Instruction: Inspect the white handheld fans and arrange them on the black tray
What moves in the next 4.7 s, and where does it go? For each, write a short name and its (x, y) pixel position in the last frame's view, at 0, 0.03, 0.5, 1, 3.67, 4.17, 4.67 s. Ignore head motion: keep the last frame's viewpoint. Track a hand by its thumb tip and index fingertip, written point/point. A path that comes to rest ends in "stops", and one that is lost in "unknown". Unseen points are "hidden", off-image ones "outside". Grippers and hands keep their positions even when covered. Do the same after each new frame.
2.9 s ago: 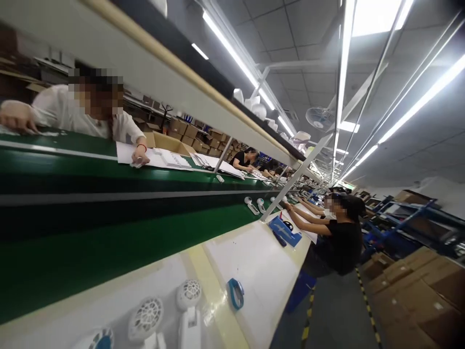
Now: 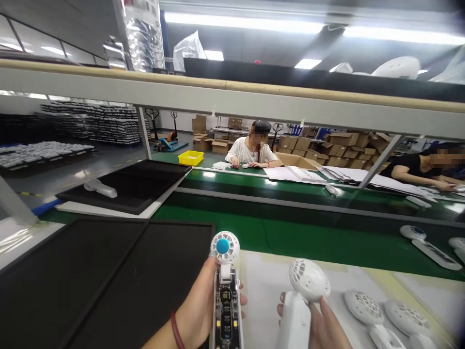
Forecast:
white handheld fan: (226, 291) (226, 288) (219, 281) (221, 282) hidden hidden (45, 252)
white handheld fan: hidden hidden (281, 311) (278, 316) hidden hidden (60, 238)
white handheld fan: (376, 327) (376, 327) (376, 327) (376, 327) (380, 328) (309, 286) (242, 279)
white handheld fan: (418, 332) (418, 332) (418, 332) (418, 332) (426, 342) (351, 310) hidden
left hand: (216, 252)/(237, 276) (216, 250)/(236, 272) (214, 246)/(227, 262) (217, 248)/(230, 267) unknown

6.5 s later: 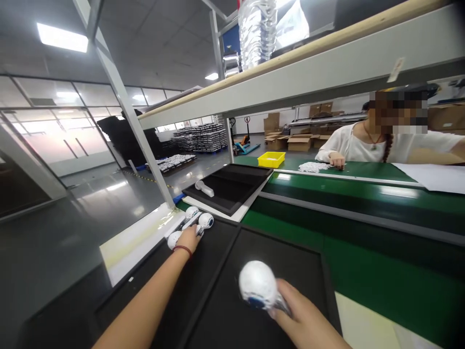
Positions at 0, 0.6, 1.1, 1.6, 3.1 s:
white handheld fan: (267, 294) (208, 240) hidden hidden (274, 270)
left hand: (204, 231)/(201, 226) (204, 258)/(208, 245) unknown
right hand: (267, 306)/(261, 293) (253, 248)/(249, 230) (441, 288)/outside outside unknown

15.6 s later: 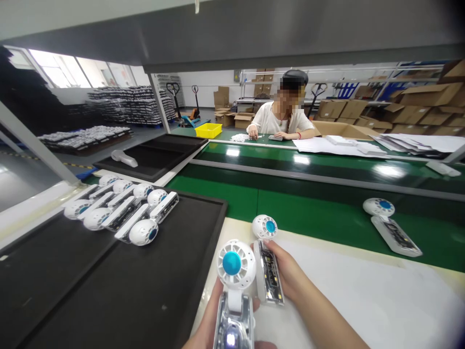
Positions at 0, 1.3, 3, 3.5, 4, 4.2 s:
white handheld fan: (235, 305) (239, 290) hidden (243, 257) stops
white handheld fan: (267, 260) (273, 251) (225, 234) (177, 224) (173, 223) (176, 216)
white handheld fan: (391, 227) (391, 227) (391, 227) (274, 204) (263, 199) (259, 197)
left hand: (237, 316)/(231, 265) (235, 285)/(226, 255) unknown
right hand: (262, 239)/(257, 240) (277, 228)/(267, 232) (240, 200)/(231, 199) (263, 209)/(274, 197) (259, 210)/(267, 197) (254, 209)/(263, 196)

